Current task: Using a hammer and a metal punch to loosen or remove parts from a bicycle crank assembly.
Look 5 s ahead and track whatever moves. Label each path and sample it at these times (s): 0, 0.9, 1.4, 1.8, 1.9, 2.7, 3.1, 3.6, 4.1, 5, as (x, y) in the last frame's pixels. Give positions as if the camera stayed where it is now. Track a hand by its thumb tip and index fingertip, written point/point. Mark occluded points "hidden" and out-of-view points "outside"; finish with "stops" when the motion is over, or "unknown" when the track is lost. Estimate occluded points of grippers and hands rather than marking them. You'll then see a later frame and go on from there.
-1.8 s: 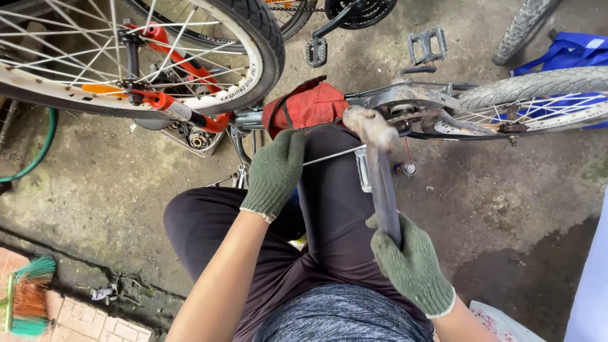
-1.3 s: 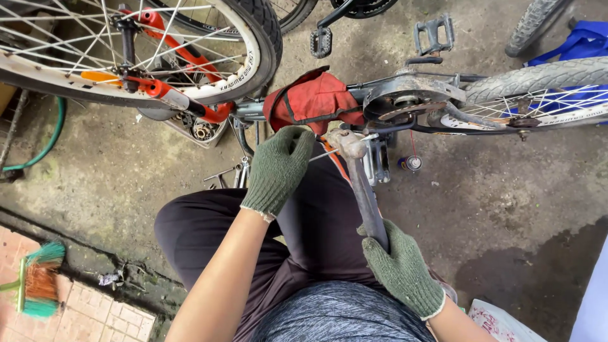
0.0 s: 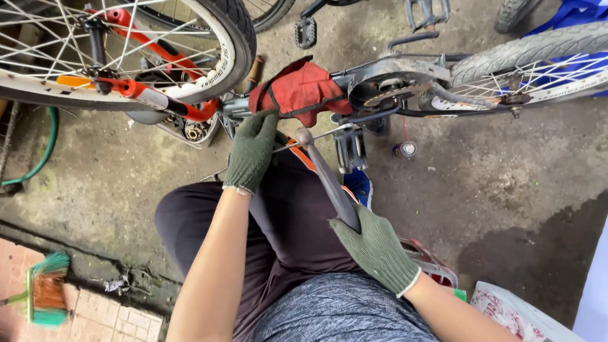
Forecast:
ball-peen hammer: (329, 181) (472, 122) (445, 120) (402, 127) (387, 141) (306, 191) (314, 178) (308, 177) (321, 169) (398, 70)
silver combination wrench: (312, 139) (344, 127) (334, 127) (310, 127) (309, 127) (314, 132) (320, 132) (324, 130) (331, 133) (333, 140)
grey bicycle pedal with crank: (350, 149) (350, 149) (350, 149) (350, 149) (350, 149) (350, 149) (350, 149) (350, 149) (350, 149) (365, 145)
left hand: (275, 124)/(280, 117) (322, 135)/(319, 135) (311, 131)/(307, 135) (280, 102)/(294, 112) (272, 99)/(292, 108) (270, 114)/(279, 109) (279, 118)/(289, 111) (280, 120)/(290, 114) (295, 129)/(298, 122) (317, 116)/(320, 133)
right hand: (335, 229)/(346, 223) (411, 174)/(438, 174) (399, 171)/(423, 173) (378, 195)/(385, 181) (369, 210)/(376, 190) (315, 248)/(318, 243) (317, 238)/(322, 238) (308, 239)/(319, 231) (324, 224)/(334, 217) (377, 131)/(404, 122)

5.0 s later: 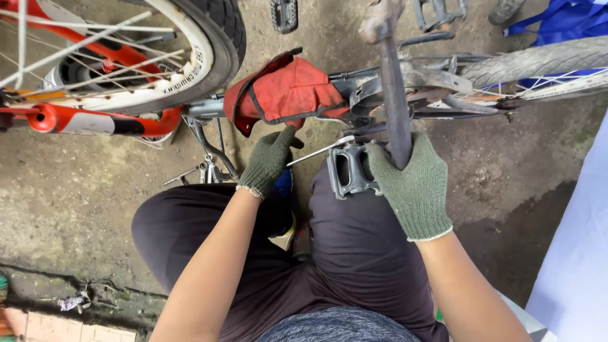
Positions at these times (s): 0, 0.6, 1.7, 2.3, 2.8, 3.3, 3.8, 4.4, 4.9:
ball-peen hammer: (393, 85) (381, 100) (425, 87) (509, 92) (585, 206) (504, 221) (435, 221) (400, 212) (424, 205)
silver combination wrench: (314, 154) (319, 163) (348, 132) (389, 143) (435, 149) (411, 163) (370, 163) (347, 164) (348, 150)
grey bicycle pedal with crank: (353, 171) (352, 177) (386, 155) (429, 158) (445, 191) stops
left hand: (296, 127)/(299, 143) (300, 135)/(311, 148) (318, 145)/(298, 151) (363, 160)/(362, 142) (414, 143)/(412, 116) (368, 179)/(355, 167) (330, 174)/(333, 161) (309, 161)/(312, 151) (302, 153)/(309, 142)
right hand: (367, 155)/(398, 145) (367, 155)/(394, 158) (402, 147)/(433, 144) (458, 151)/(474, 154) (468, 268)/(459, 267) (421, 290)/(422, 286) (389, 294)/(393, 288) (372, 281)/(377, 269) (375, 281)/(385, 281)

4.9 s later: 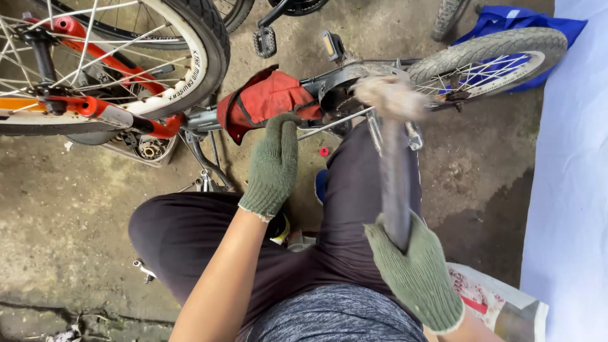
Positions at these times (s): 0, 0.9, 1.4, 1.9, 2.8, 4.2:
ball-peen hammer: (394, 166) (445, 162) (464, 166) (382, 197) (357, 186) (413, 182)
silver combination wrench: (328, 126) (354, 119) (355, 131) (324, 139) (364, 126) (371, 132)
left hand: (291, 131)/(296, 124) (322, 125)/(317, 128) (310, 117)/(310, 93) (285, 126)/(286, 105) (308, 117)/(306, 88) (334, 108)/(338, 91)
right hand: (363, 236)/(372, 236) (404, 225)/(410, 226) (433, 227)/(423, 223) (372, 252)/(371, 245) (356, 234)/(362, 233) (389, 232)/(395, 232)

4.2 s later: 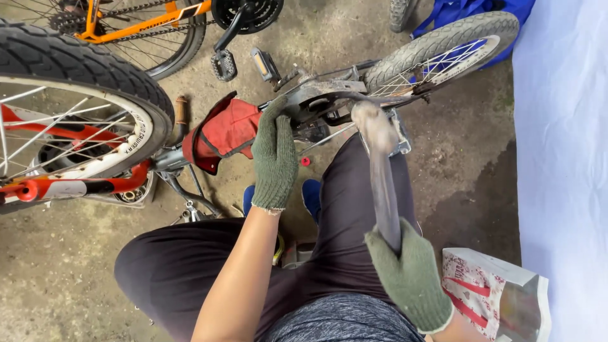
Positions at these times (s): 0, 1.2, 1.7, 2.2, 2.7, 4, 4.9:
ball-peen hammer: (383, 181) (341, 185) (331, 200) (361, 215) (480, 150) (400, 154) (400, 154)
silver combination wrench: (329, 138) (310, 142) (330, 135) (333, 136) (308, 138) (302, 137) (310, 151)
grey bicycle pedal with crank: (396, 136) (396, 136) (396, 136) (367, 144) (340, 144) (336, 143) (286, 163)
left hand: (285, 121)/(286, 101) (274, 129)/(291, 128) (282, 132)/(301, 135) (301, 134)/(312, 135) (292, 128)/(298, 132) (310, 152)/(310, 144) (298, 161)/(279, 157)
right hand: (366, 237)/(373, 234) (342, 239)/(357, 231) (335, 242)/(352, 239) (370, 263)/(385, 250) (459, 179)/(466, 193) (332, 165)/(331, 147) (323, 155)/(324, 150)

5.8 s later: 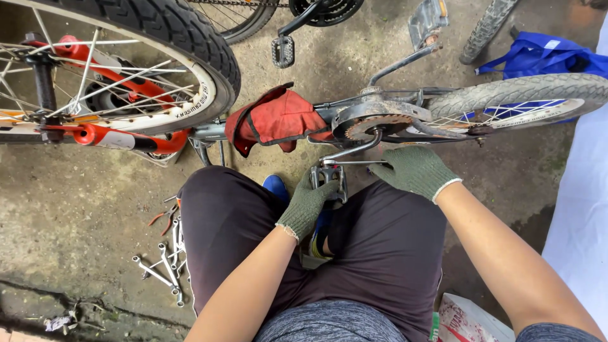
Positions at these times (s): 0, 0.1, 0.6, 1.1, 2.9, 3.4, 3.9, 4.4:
silver combination wrench: (359, 162) (358, 163) (360, 160) (350, 154) hidden (381, 152) (395, 148) (399, 152)
grey bicycle pedal with crank: (329, 182) (329, 184) (327, 181) (330, 174) (357, 177) (356, 175) (354, 176) (360, 181)
left hand: (341, 180)/(327, 170) (343, 181)/(329, 171) (339, 180)/(328, 170) (343, 175)/(325, 151) (359, 180)/(357, 163) (358, 178)/(351, 153) (355, 171)/(348, 151) (359, 153)/(353, 146)
right hand: (370, 166)/(395, 167) (369, 165)/(394, 166) (371, 165)/(386, 158) (357, 165)/(355, 154) unknown

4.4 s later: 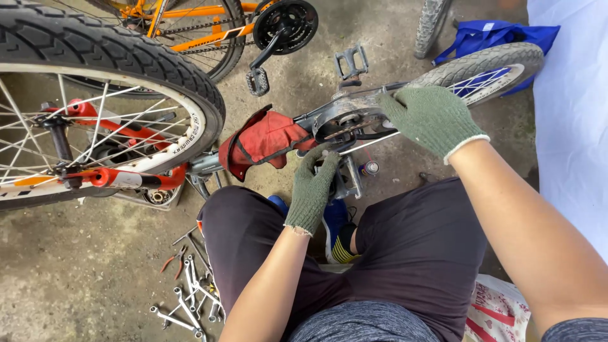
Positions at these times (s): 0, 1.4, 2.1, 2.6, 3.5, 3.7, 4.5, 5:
ball-peen hammer: (425, 179) (425, 179) (478, 197) (453, 196) (445, 174) (442, 178) (382, 193) (398, 181)
silver combination wrench: (372, 142) hidden (363, 159) (350, 187) (357, 134) (346, 128) (333, 121) (347, 145)
grey bicycle pedal with crank: (344, 177) hidden (390, 152) (376, 174) (370, 173) (368, 174) (365, 180) (373, 176)
left hand: (336, 151)/(330, 147) (318, 146)/(325, 125) (382, 142)/(370, 132) (364, 154)/(356, 145) (363, 149)/(353, 129) (359, 149)/(351, 137) (358, 148)/(348, 143) (360, 154)/(353, 150)
right hand: (395, 107)/(385, 96) (334, 143)/(344, 104) (453, 205)/(465, 217) (438, 209)/(450, 215) (455, 202)/(444, 180) (452, 204)/(436, 181) (387, 212)/(385, 221) (404, 211)/(393, 194)

